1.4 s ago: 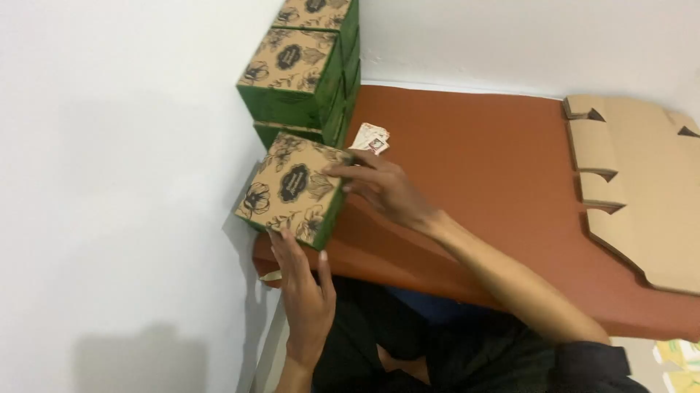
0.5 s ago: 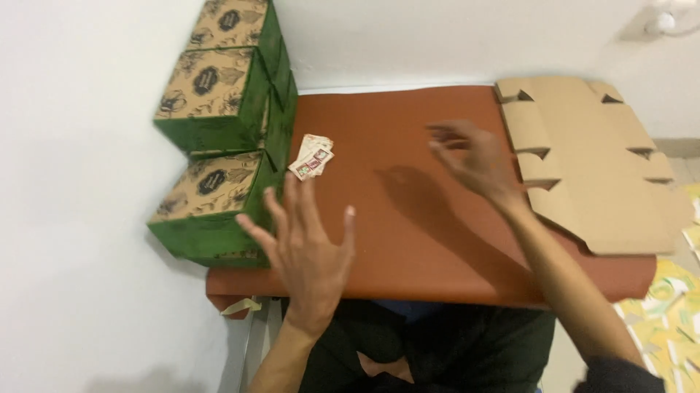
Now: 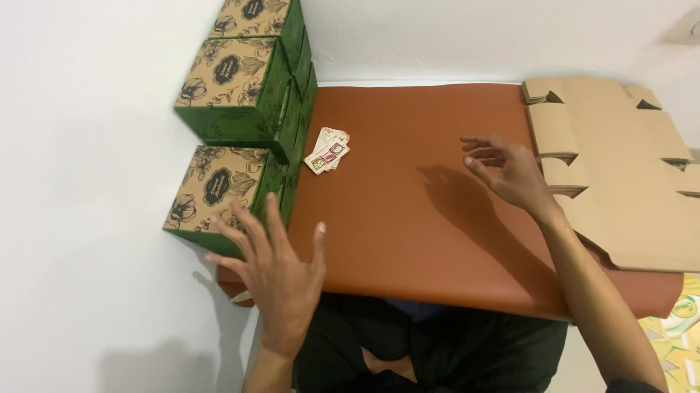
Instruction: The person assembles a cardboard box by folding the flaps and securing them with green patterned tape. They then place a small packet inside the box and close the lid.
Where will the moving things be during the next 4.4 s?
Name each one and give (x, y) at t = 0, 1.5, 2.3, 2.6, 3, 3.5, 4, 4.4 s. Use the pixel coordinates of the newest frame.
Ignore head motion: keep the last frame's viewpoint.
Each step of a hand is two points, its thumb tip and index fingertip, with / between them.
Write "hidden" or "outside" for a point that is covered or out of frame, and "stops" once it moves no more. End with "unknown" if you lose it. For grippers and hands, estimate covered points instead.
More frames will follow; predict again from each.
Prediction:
die-cut cardboard box blank: (615, 167) (611, 169) (476, 157) (442, 154) (437, 151) (440, 153) (435, 125) (436, 126)
left hand: (321, 225)/(269, 194) (550, 164)/(520, 158) (417, 154)/(409, 149) (382, 156)/(377, 150) (390, 153)/(385, 145) (396, 133)/(356, 122) (375, 114)/(362, 112) (388, 139)/(376, 106)
right hand: (467, 160)/(464, 139) (672, 157)/(691, 160) (621, 138)/(656, 118) (528, 138)/(539, 115) (475, 158)/(496, 126) (498, 139)/(505, 122) (477, 152)/(482, 132) (475, 163)/(488, 142)

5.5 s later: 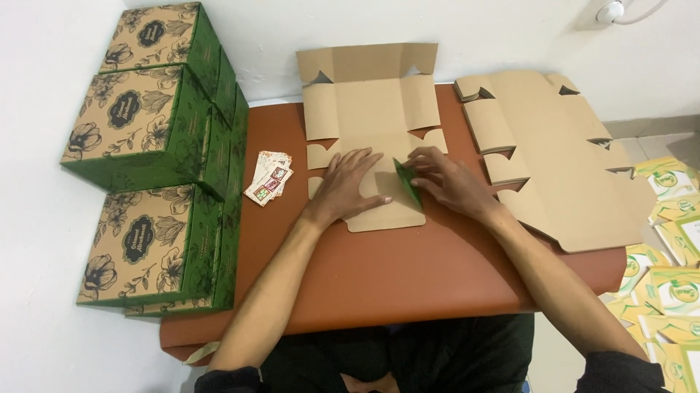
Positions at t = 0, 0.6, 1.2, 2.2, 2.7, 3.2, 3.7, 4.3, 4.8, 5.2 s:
left hand: (389, 200)/(382, 155) (386, 199)/(388, 180) (387, 197)/(387, 179) (333, 144)/(334, 152) (358, 200)/(361, 173) (350, 215)/(349, 179) (349, 216)/(346, 178) (349, 214)/(348, 177) (356, 216)/(355, 172) (361, 200)/(355, 167)
right hand: (414, 182)/(409, 158) (411, 197)/(406, 179) (413, 202)/(404, 182) (394, 193)/(383, 183) (394, 195)/(382, 174) (395, 194)/(382, 186) (395, 193)/(381, 185) (387, 213)/(376, 183) (387, 203)/(377, 174) (412, 187)/(393, 158)

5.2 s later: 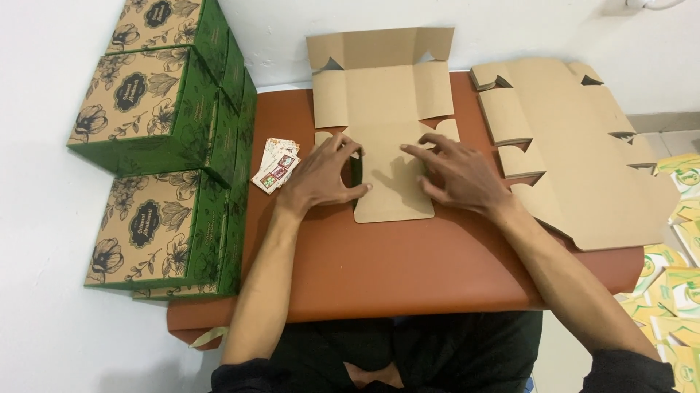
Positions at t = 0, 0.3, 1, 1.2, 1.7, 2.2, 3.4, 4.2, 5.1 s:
die-cut cardboard box blank: (384, 129) (382, 129) (384, 128) (384, 128) (384, 127) (384, 128) (387, 141) (389, 148) (389, 148)
left hand: (369, 190)/(364, 156) (351, 191)/(354, 151) (368, 227)/(365, 196) (371, 214)/(367, 196) (377, 204)/(368, 193) (377, 210)/(370, 192) (388, 215)/(389, 173) (387, 208)/(389, 177) (377, 189)/(387, 145)
right hand: (422, 178)/(404, 148) (446, 175)/(422, 161) (413, 222)/(414, 191) (412, 207)/(414, 191) (398, 205)/(409, 189) (395, 205)/(411, 187) (432, 152)/(448, 127) (440, 148)/(448, 138) (420, 170)/(415, 162)

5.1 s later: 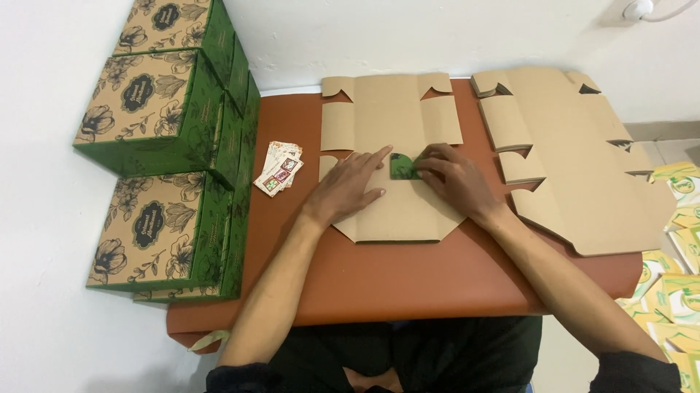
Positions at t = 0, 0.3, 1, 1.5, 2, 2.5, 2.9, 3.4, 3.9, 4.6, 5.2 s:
die-cut cardboard box blank: (392, 153) (392, 153) (393, 151) (392, 152) (391, 153) (391, 152) (388, 155) (386, 147) (416, 132) (465, 135) (460, 133)
left hand: (379, 194)/(390, 150) (345, 166)/(346, 143) (336, 153)/(337, 141) (364, 177)/(365, 158) (369, 176)/(366, 160) (379, 178)/(357, 150) (348, 162)/(343, 161) (354, 138)/(352, 128) (363, 143)/(348, 127) (400, 224)/(417, 192) (388, 210)/(402, 198)
right hand: (422, 175)/(416, 167) (427, 167)/(422, 164) (427, 167)/(405, 167) (426, 167)/(405, 166) (422, 168)/(397, 168) (428, 166)/(403, 155) (441, 149)/(444, 125) (457, 136)/(458, 113) (508, 105)/(517, 88) (553, 122)/(585, 84) (467, 175)/(449, 164)

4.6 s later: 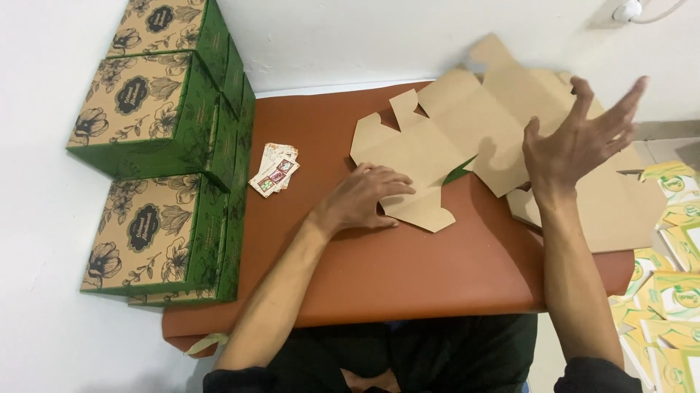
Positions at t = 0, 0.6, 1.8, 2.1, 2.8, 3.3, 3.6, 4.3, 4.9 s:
die-cut cardboard box blank: (459, 136) (454, 134) (413, 163) (411, 158) (397, 171) (381, 172) (383, 170) (384, 172) (395, 152)
left hand: (395, 225)/(413, 193) (384, 211)/(398, 199) (300, 208)/(344, 187) (331, 237)/(337, 235) (358, 271)/(386, 207) (372, 242)/(369, 188) (371, 229)/(370, 177) (307, 202)/(353, 174) (358, 168)/(345, 181)
right hand: (544, 124)/(575, 86) (461, 176)/(443, 165) (437, 181)/(416, 197) (447, 168)/(430, 183) (450, 171)/(433, 184) (445, 188)/(424, 187) (445, 198)/(422, 196) (424, 182)/(422, 182) (430, 157)/(434, 144)

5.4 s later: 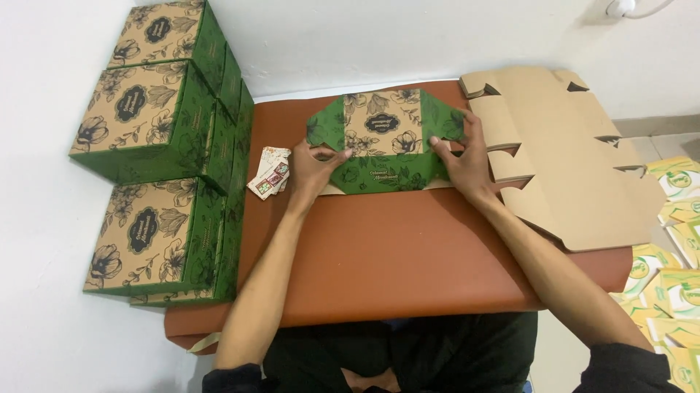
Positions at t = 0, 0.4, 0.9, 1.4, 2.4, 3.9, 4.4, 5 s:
die-cut cardboard box blank: (384, 145) (380, 151) (381, 151) (378, 151) (380, 151) (380, 156) stops
left hand: (349, 151)/(324, 134) (350, 156)/(308, 125) (380, 168)/(368, 139) (388, 176)/(369, 142) (360, 162)/(332, 109) (355, 170)/(354, 185) (375, 186)/(371, 172) (383, 188)/(375, 159)
right hand: (434, 139)/(455, 110) (420, 156)/(416, 147) (396, 182)/(386, 153) (393, 178)/(385, 157) (408, 156)/(416, 113) (410, 165)/(390, 172) (397, 179)/(388, 173) (390, 184)/(381, 160)

